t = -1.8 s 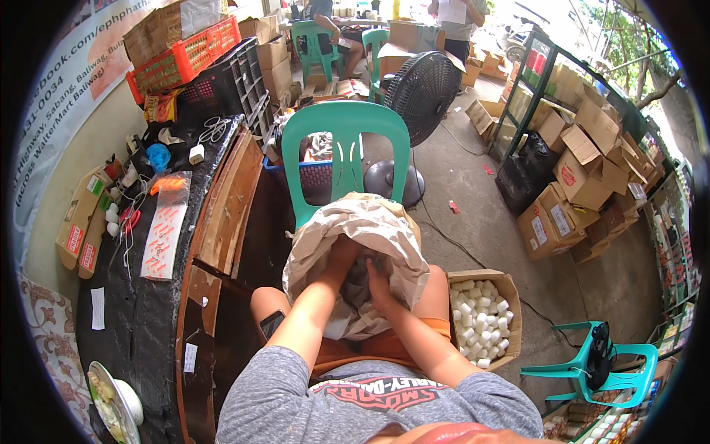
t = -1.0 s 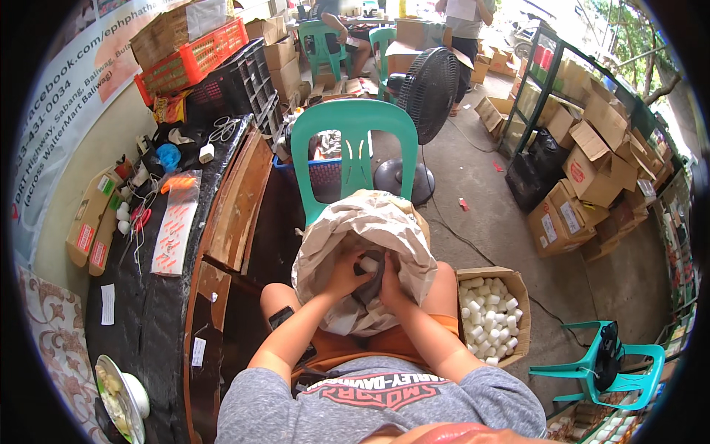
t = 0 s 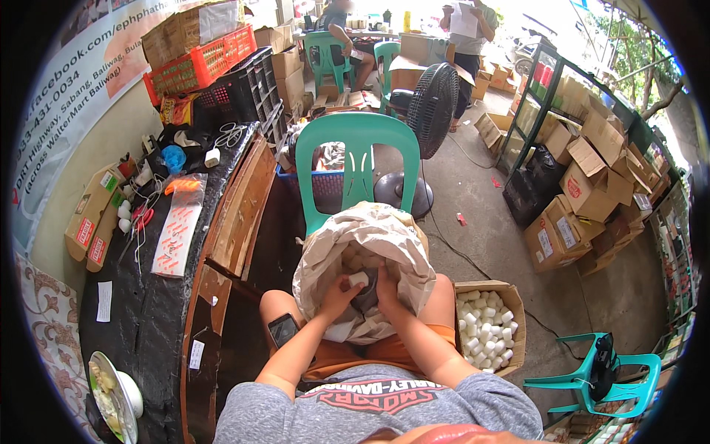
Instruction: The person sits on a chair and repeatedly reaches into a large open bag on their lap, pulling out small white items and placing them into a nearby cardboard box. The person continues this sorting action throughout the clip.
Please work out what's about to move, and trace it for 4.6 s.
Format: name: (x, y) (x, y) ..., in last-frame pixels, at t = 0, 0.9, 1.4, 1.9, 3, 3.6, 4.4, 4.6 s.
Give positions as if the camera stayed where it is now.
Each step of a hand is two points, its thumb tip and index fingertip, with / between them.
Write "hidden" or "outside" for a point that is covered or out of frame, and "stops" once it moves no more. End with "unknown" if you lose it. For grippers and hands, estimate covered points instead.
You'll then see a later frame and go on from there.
small white cylinder: (358, 280) (373, 295) (352, 277) (368, 287) (365, 287) (366, 307) (370, 292) (367, 290)
left hand: (364, 289)/(355, 279) (372, 306)/(365, 278) (359, 285)/(350, 274) (370, 298)/(365, 282) (364, 291)/(355, 270) (366, 294)/(354, 274) (371, 298)/(372, 283) (360, 291)/(362, 279)

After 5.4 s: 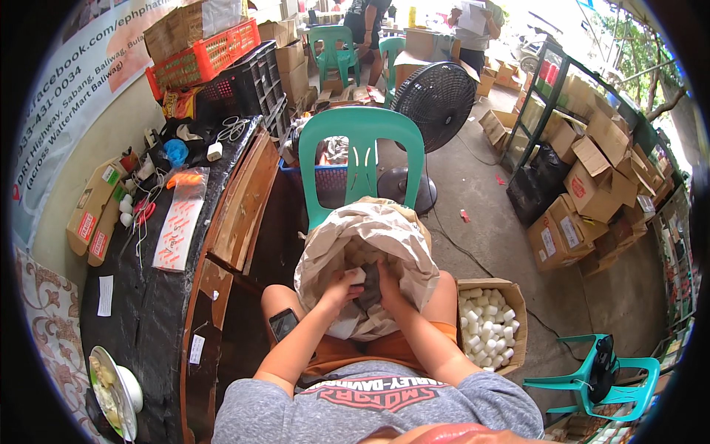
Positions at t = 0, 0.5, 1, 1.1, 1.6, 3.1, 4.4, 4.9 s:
small white cylinder: (355, 276) (335, 268) (506, 314) hidden hidden hidden hidden hidden
left hand: (355, 272)/(356, 274) (322, 265)/(340, 265) (390, 286)/(399, 278) (370, 274)/(376, 266) (364, 249)/(366, 241) (373, 283)/(370, 261) (369, 284)/(360, 264) (362, 286)/(355, 263)

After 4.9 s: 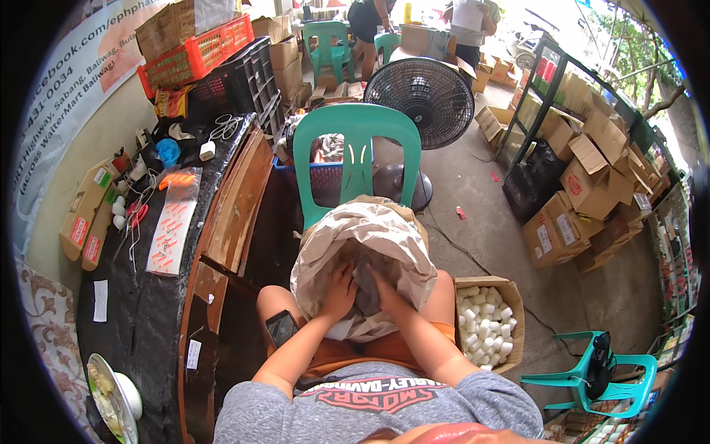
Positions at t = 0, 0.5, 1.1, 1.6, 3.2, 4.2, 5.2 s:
left hand: (359, 286)/(351, 264) (367, 295)/(360, 274) (371, 295)/(372, 274) (361, 288)/(356, 277) (352, 262)/(355, 251) unknown
right hand: (371, 266)/(362, 266) (374, 262)/(368, 264) (383, 261)/(368, 263) (364, 267)/(358, 266) (390, 260)/(380, 259) (387, 264)/(380, 261) (382, 267)/(378, 262)

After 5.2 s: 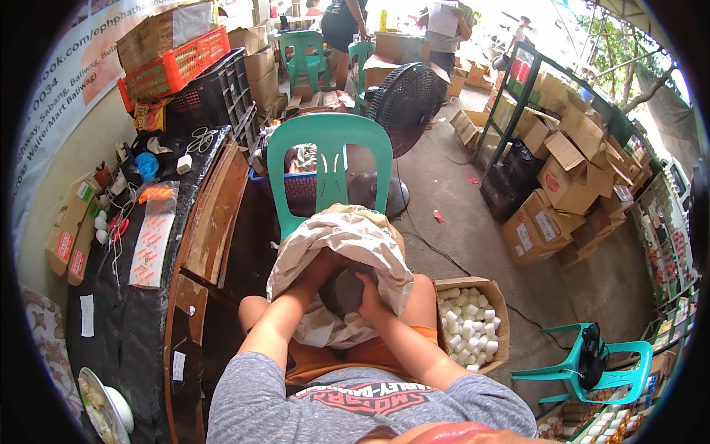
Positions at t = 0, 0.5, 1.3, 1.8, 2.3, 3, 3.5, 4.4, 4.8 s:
small white cylinder: hidden (336, 263) (346, 290) (348, 288) (347, 295) (342, 292) (332, 286) (344, 289) (343, 293)
right hand: (359, 273)/(356, 269) (373, 268)/(359, 264) (358, 265)/(356, 269) (357, 267)/(348, 270) (362, 264)/(350, 267) (358, 269)/(344, 271) (366, 265)/(354, 263) (357, 268)/(348, 267) (346, 271)/(343, 272)

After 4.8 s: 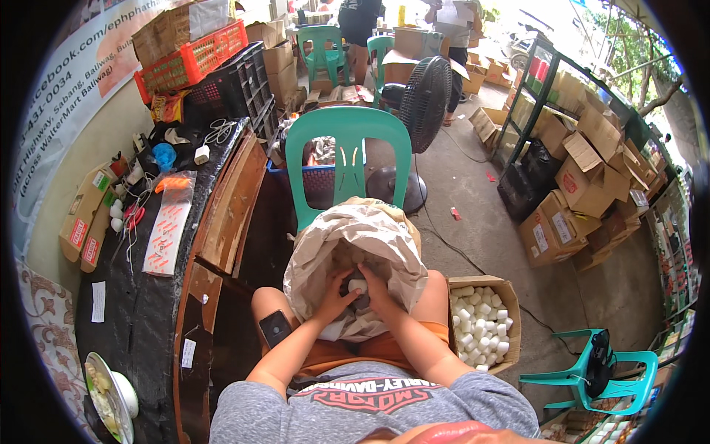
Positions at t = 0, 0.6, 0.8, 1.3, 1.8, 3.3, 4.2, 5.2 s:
left hand: (358, 289)/(350, 271) (347, 280)/(339, 265) (353, 285)/(342, 267) (359, 290)/(343, 268) (360, 292)/(345, 268) (353, 290)/(350, 269) (357, 302)/(361, 281) (377, 286)/(380, 283)

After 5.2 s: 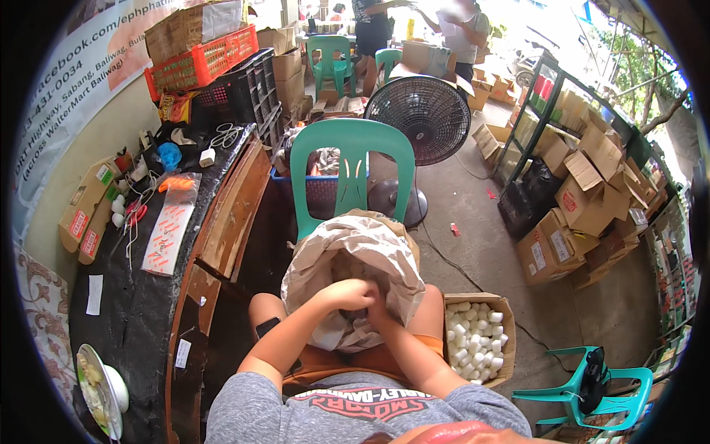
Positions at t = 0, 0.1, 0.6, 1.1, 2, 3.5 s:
left hand: (373, 298)/(376, 295) (361, 287)/(362, 283) (350, 258)/(346, 244) (363, 263)/(355, 242) (360, 303)/(349, 282) (359, 307)/(356, 289)
right hand: (365, 284)/(362, 280) (366, 278)/(366, 275) (370, 277)/(375, 273) (375, 276)/(375, 274) (364, 277)/(363, 273) (367, 274)/(366, 274)

